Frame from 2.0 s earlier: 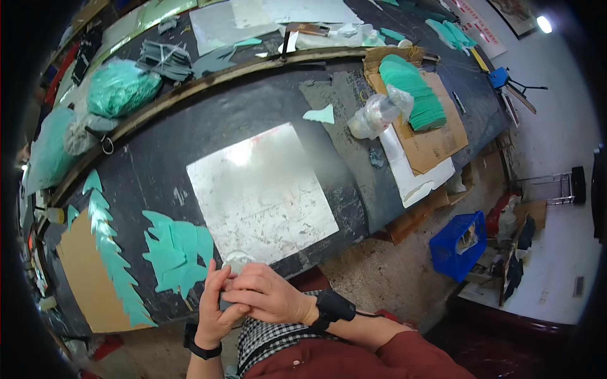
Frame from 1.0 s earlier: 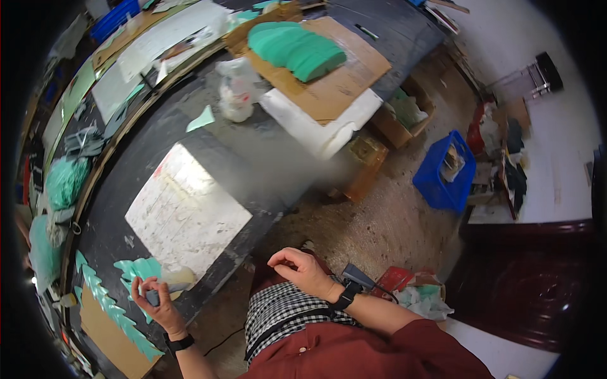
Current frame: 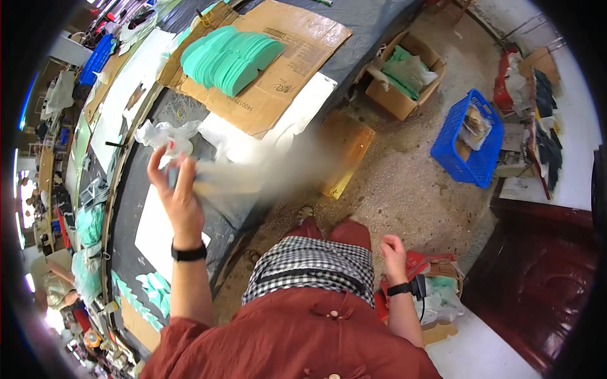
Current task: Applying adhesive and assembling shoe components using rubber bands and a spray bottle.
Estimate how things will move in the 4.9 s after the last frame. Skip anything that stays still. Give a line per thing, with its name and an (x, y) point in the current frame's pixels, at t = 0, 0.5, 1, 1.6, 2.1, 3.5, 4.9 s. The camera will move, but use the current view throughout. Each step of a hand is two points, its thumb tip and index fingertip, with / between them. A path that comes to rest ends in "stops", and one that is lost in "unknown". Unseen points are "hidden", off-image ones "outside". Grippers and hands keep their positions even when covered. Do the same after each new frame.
white spray bottle with grey top: (201, 180) (325, 117) (379, 86) (366, 61) (339, 63) (364, 90) (349, 84)
left hand: (187, 161)/(167, 147) (303, 88)/(279, 80) (373, 73)/(336, 54) (369, 69)/(345, 49) (346, 70)/(314, 66) (374, 96)/(364, 117) (351, 92)/(337, 112)
right hand: (383, 243)/(383, 237) (441, 259)/(442, 252) (445, 134)/(442, 131) (399, 49)/(399, 53) outside (200, 0)/(199, 2) (193, 12)/(193, 14)

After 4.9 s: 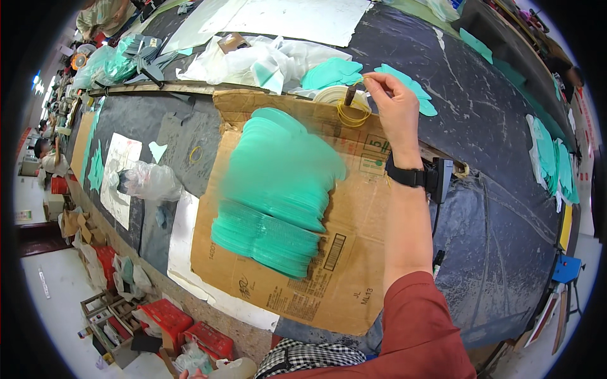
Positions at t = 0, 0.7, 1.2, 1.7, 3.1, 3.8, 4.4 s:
white spray bottle with grey top: (238, 370) (222, 372) (259, 372) outside (306, 378) (314, 377) (314, 378)
yellow rubber band: (357, 89) (361, 241) (363, 346) (365, 363) outside outside outside
left hand: outside/(188, 370) (215, 377)/(193, 363) (271, 373)/(267, 370) outside outside/(316, 377) outside/(320, 373) outside/(323, 375)
right hand: (368, 83)/(366, 82) (368, 236)/(370, 218) (368, 351)/(386, 324) (375, 370)/(389, 349) outside outside outside

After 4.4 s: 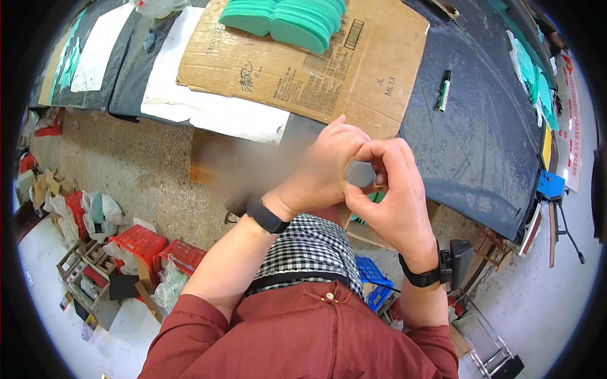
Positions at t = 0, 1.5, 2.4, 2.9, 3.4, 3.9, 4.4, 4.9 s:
white spray bottle with grey top: (358, 173) (347, 174) (347, 174) (358, 169) (354, 174) (350, 178) (361, 179) (389, 171)
yellow rubber band: (343, 178) (353, 191) (366, 180) (354, 188) (355, 194) (385, 196) (380, 173) (385, 169)
left hand: (371, 183)/(374, 155) (369, 182)/(360, 165) (366, 186)/(358, 166) (374, 179)/(368, 160) (371, 179)/(363, 163) (364, 193)/(365, 167) (370, 190)/(373, 163) (393, 172)/(388, 155)
right hand: (354, 187)/(365, 156) (371, 231)/(371, 223) (385, 197)/(380, 205) (349, 213)/(357, 208) (355, 204)/(364, 206) (394, 189)/(367, 166) (376, 185)/(373, 165) (374, 192)/(380, 181)

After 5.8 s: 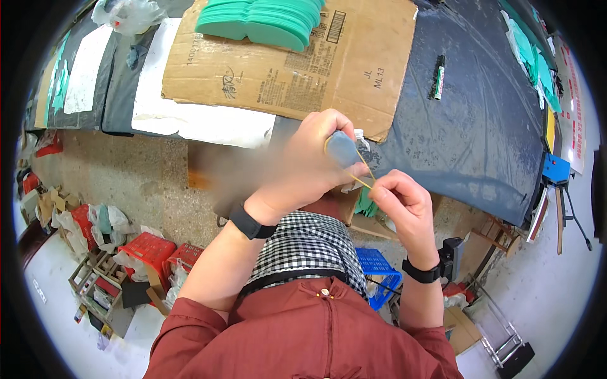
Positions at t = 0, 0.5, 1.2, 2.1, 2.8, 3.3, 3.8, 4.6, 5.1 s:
white spray bottle with grey top: (342, 150) (355, 161) (344, 175) (343, 190) (342, 191) (352, 181) (357, 166) (345, 156) (337, 151)
yellow rubber band: (362, 174) (347, 154) (363, 182) (370, 205) (372, 191) (343, 182) (342, 165) (365, 157) (355, 181)
left hand: (364, 169)/(348, 141) (358, 173)/(353, 147) (361, 203)/(353, 169) (360, 217)/(361, 179) (356, 218)/(353, 174) (366, 209)/(367, 171) (368, 178)/(374, 133) (358, 174)/(358, 140) (351, 175)/(351, 140)
right hand: (377, 191)/(374, 197) (342, 185)/(366, 199) (360, 197)/(370, 190) (389, 217)/(386, 219) (366, 196)/(359, 165) (347, 199)/(354, 179) (345, 180)/(351, 152) (362, 187)/(376, 179) (353, 205)/(373, 207)

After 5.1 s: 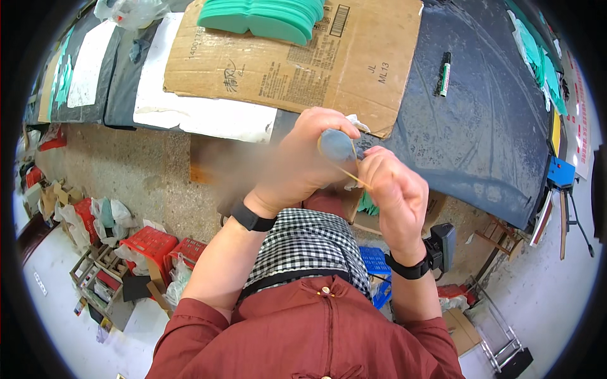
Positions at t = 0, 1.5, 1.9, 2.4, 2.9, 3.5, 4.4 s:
white spray bottle with grey top: (337, 145) (354, 188) (352, 193) (348, 190) (354, 183) (361, 178) (342, 177)
yellow rubber band: (354, 175) (383, 190) (383, 191) (366, 195) (346, 180) hidden hidden
left hand: (351, 170)/(351, 133) (345, 225)/(362, 177) (345, 228)/(361, 179) (344, 221)/(358, 175) (360, 200)/(360, 168) (350, 196)/(359, 165) (353, 214)/(354, 170)
right hand: (351, 200)/(372, 202) (407, 208)/(371, 197) (400, 203)/(386, 180) (367, 202)/(364, 181) (352, 192)/(356, 166) (343, 183)/(364, 149) (346, 199)/(361, 152)

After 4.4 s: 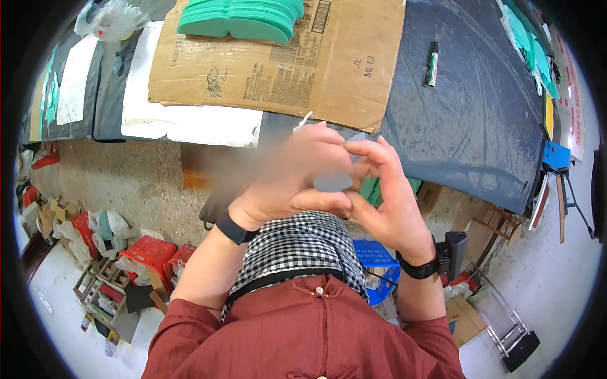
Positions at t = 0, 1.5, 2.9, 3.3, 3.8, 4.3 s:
white spray bottle with grey top: (333, 178) (325, 173) (365, 168) (365, 167) (369, 160) (369, 158)
yellow rubber band: hidden (357, 188) (392, 177) (383, 174) hidden hidden
left hand: (346, 215)/(345, 170) (340, 199)/(337, 158) (362, 184)/(373, 150) (368, 183)/(377, 147) (370, 171)/(387, 134) (368, 162)/(379, 129)
right hand: (339, 199)/(351, 152) (380, 203)/(348, 178) (400, 180)/(385, 166) (388, 179)/(383, 167) (384, 176)/(393, 164) (388, 171)/(393, 161)

